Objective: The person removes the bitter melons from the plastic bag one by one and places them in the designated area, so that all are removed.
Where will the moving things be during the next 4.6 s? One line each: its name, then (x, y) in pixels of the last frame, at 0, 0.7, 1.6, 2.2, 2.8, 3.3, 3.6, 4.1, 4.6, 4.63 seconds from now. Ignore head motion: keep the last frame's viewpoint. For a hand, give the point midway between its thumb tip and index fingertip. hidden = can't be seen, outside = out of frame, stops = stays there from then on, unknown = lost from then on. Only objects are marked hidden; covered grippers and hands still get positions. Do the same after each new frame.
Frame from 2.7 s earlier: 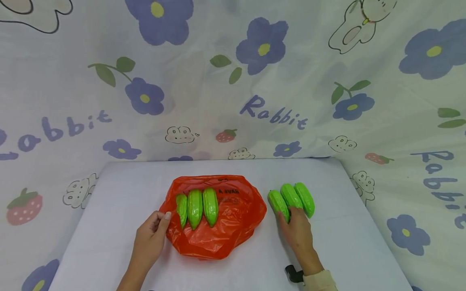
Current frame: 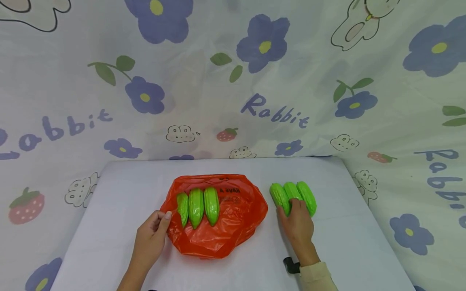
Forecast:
right hand: (278, 207) (276, 202) (255, 198) (227, 200) (206, 206) (201, 208) (201, 209) (206, 206) (210, 205) (210, 205)

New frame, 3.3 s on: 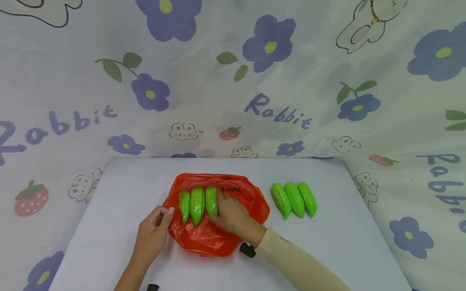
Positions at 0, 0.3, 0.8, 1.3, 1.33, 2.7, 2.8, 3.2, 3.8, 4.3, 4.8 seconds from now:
green bitter melon: (212, 202) (211, 202) (213, 198) (215, 194) (215, 194) (217, 195) (217, 195) (218, 196) (224, 198) (234, 198) (241, 201)
right hand: (203, 206) (203, 206) (207, 204) (211, 203) (211, 203) (213, 202) (213, 202) (215, 202) (223, 203) (234, 205) (240, 209)

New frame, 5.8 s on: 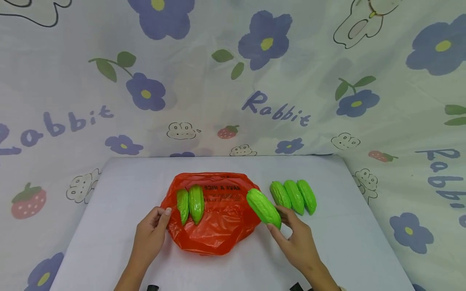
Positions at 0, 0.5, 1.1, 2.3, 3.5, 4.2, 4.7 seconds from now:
green bitter melon: (264, 209) (281, 216) (294, 227) (297, 233) stops
right hand: (264, 219) (280, 227) (293, 237) (298, 245) (299, 242) stops

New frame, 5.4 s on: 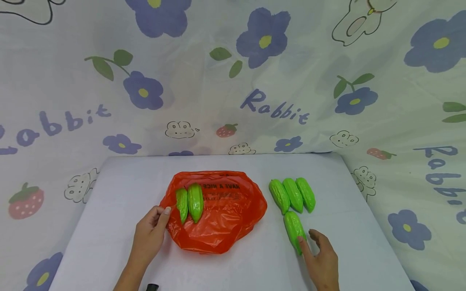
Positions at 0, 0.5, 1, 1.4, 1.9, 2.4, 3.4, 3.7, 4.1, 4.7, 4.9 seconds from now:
right hand: (299, 235) (296, 232) (288, 226) (269, 219) (246, 211) (224, 211) (197, 204) (186, 212) stops

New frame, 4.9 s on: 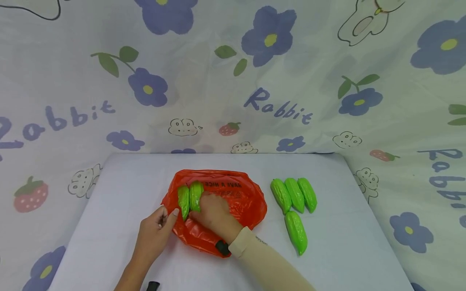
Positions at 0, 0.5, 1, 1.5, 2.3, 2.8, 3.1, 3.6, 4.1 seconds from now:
green bitter melon: (196, 196) (194, 196) (195, 196) (197, 195) (201, 193) (204, 197) (207, 197) (216, 197) (234, 200)
right hand: (188, 211) (194, 209) (193, 210) (195, 210) (198, 205) (201, 207) (205, 207) (216, 206) (236, 211)

